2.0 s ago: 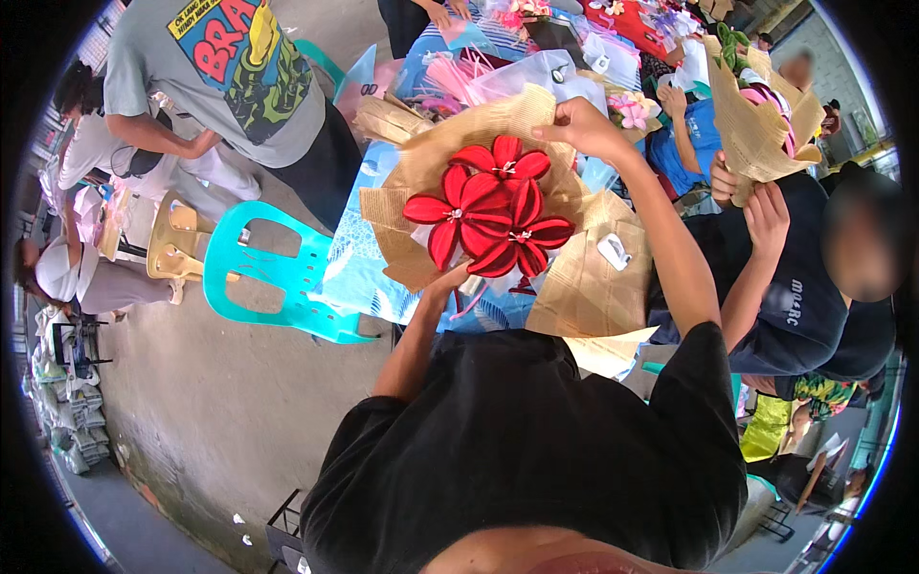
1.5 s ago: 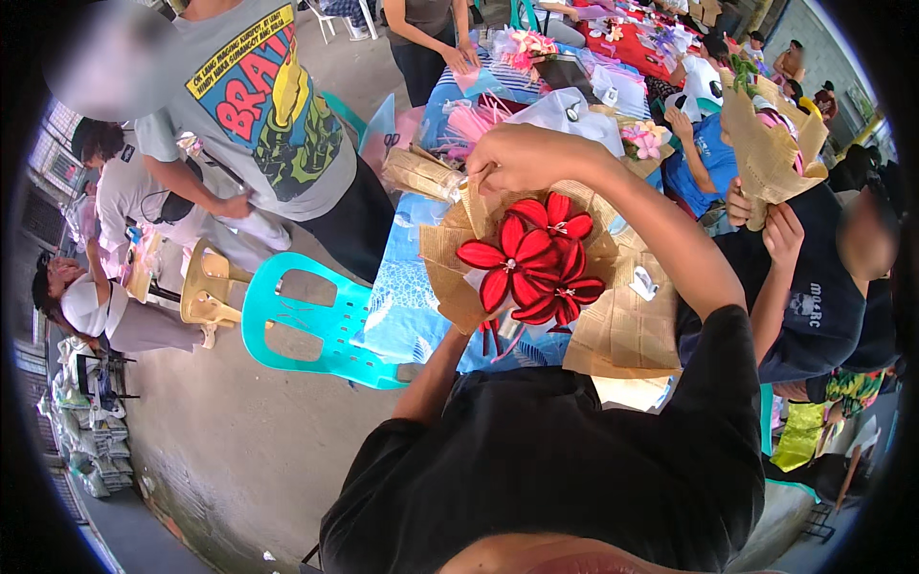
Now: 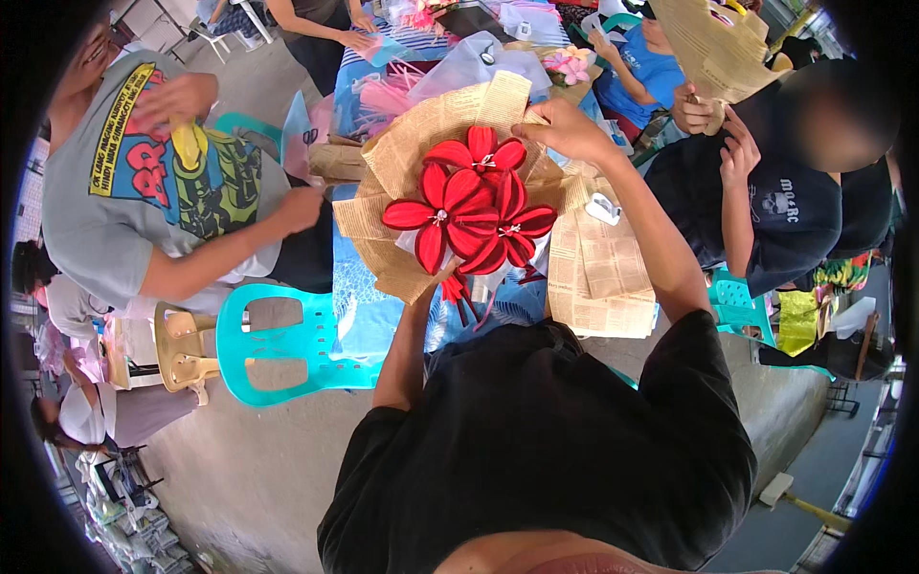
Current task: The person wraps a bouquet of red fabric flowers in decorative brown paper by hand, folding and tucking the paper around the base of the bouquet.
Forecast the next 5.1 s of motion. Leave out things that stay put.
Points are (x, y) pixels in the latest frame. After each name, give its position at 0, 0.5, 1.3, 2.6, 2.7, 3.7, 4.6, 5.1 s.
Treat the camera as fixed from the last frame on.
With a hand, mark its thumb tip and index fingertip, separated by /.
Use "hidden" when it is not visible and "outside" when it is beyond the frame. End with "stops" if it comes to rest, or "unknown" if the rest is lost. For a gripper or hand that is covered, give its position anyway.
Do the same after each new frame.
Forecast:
red fabric flower bouquet in brown paper: (471, 201) (466, 196) (485, 220) (477, 232) (472, 233) (509, 235) (506, 205) (531, 218)
left hand: (455, 244)/(453, 223) (454, 242)/(451, 219) (442, 232)/(440, 207) (487, 286)/(483, 252) (490, 286)/(483, 252) (521, 283)/(511, 254) (528, 251)/(515, 225) (549, 261)/(547, 260)
right hand: (515, 133)/(529, 134) (498, 88)/(492, 48) (373, 148)/(402, 150) (627, 88)/(590, 82) (662, 102)/(627, 94) (636, 216)/(627, 223) (594, 264)/(585, 244) (563, 267)/(560, 243)

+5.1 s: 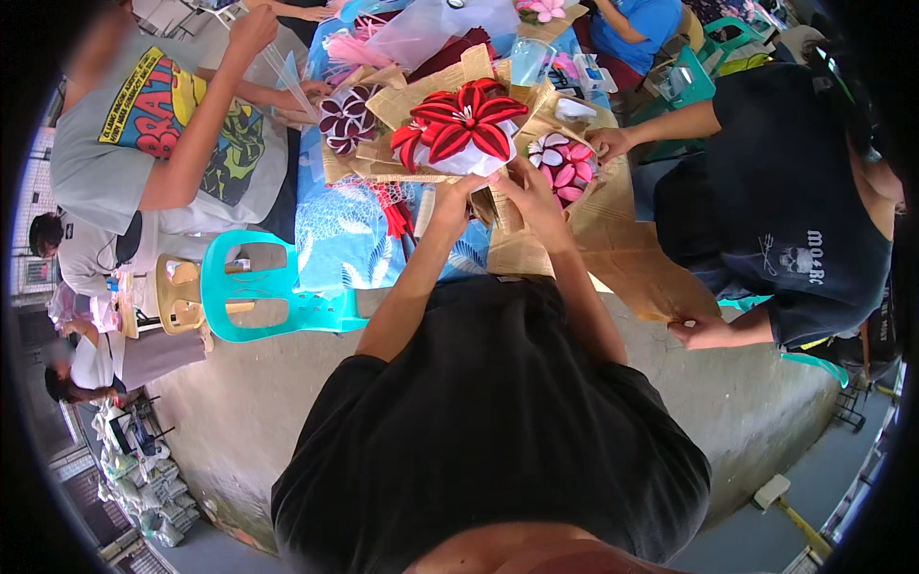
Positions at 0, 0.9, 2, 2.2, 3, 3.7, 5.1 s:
red fabric flower bouquet in brown paper: (459, 129) (471, 131) (472, 131) (478, 128) (453, 134) (451, 133) (447, 143)
left hand: (482, 173)/(483, 175) (497, 176)/(499, 171) (507, 169)/(505, 161) (509, 169)/(510, 166) (482, 169)/(484, 164) (470, 176)/(474, 183) (465, 183)/(471, 191)
right hand: (494, 178)/(498, 157) (492, 195)/(518, 160) (500, 191)/(518, 160) (505, 188)/(524, 156) (488, 192)/(500, 156) (481, 188)/(497, 157) (477, 194)/(494, 169)

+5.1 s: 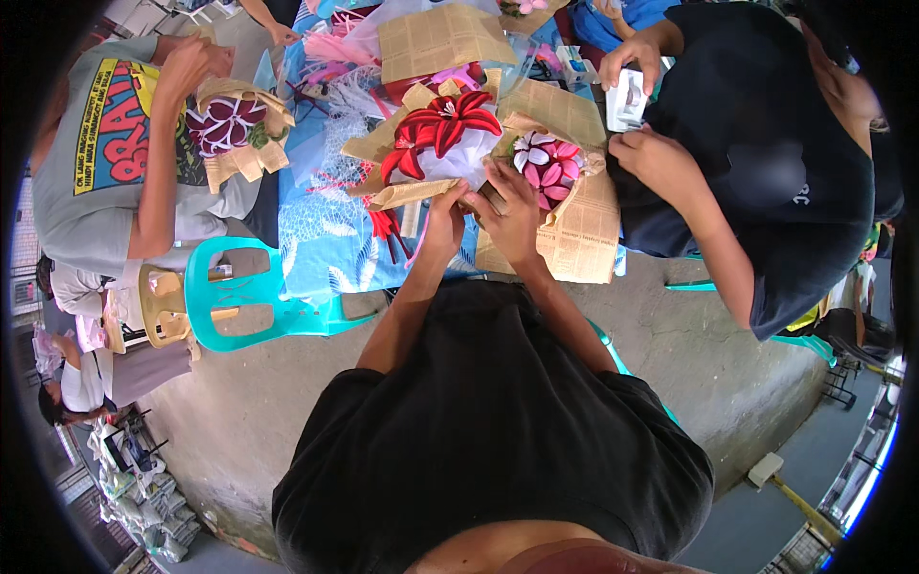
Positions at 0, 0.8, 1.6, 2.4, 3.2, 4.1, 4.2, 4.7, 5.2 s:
red fabric flower bouquet in brown paper: (438, 139) (438, 134) (441, 134) (446, 124) (446, 132) (455, 121) (456, 122) (448, 122) (455, 125)
left hand: (458, 183)/(465, 191) (462, 191)/(473, 190) (460, 183)/(472, 188) (463, 184)/(459, 176) (464, 186)/(471, 179) (477, 172)/(480, 183) (476, 174)/(478, 184) (466, 180)/(469, 178) (467, 185)/(468, 168)
right hand: (474, 197)/(492, 168) (470, 223)/(467, 201) (450, 221)/(451, 211) (459, 200)/(466, 199) (464, 247)/(466, 241) (485, 189)/(499, 169) (486, 193)/(496, 177) (503, 179)/(495, 184) (498, 171)/(508, 178)

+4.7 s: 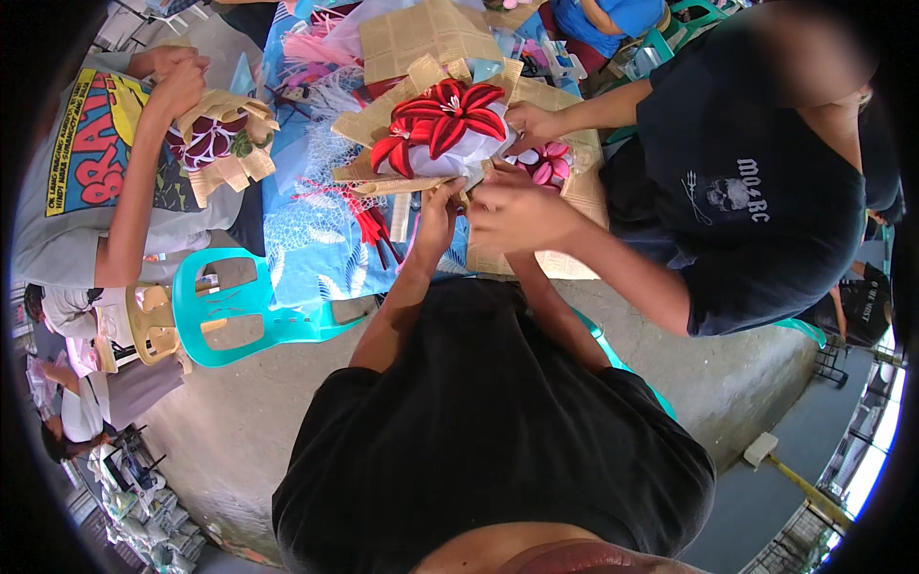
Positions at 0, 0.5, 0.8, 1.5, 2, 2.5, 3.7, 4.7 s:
red fabric flower bouquet in brown paper: (438, 126) (445, 130) (445, 132) (439, 135) (436, 136) (431, 133) (407, 133) (416, 124)
left hand: (457, 184)/(459, 182) (457, 189)/(458, 171) (458, 188)/(459, 178) (450, 194)/(452, 180) (447, 195)/(456, 180) (442, 194)/(453, 179) (414, 184)/(424, 183) (424, 181)/(438, 174)
right hand: (493, 182)/(486, 187) (489, 175)/(499, 181) (487, 176)/(500, 175) (482, 245)/(485, 246) (474, 236)/(471, 227) (455, 237)/(448, 227) (453, 175)/(461, 166) (422, 227)/(427, 224)

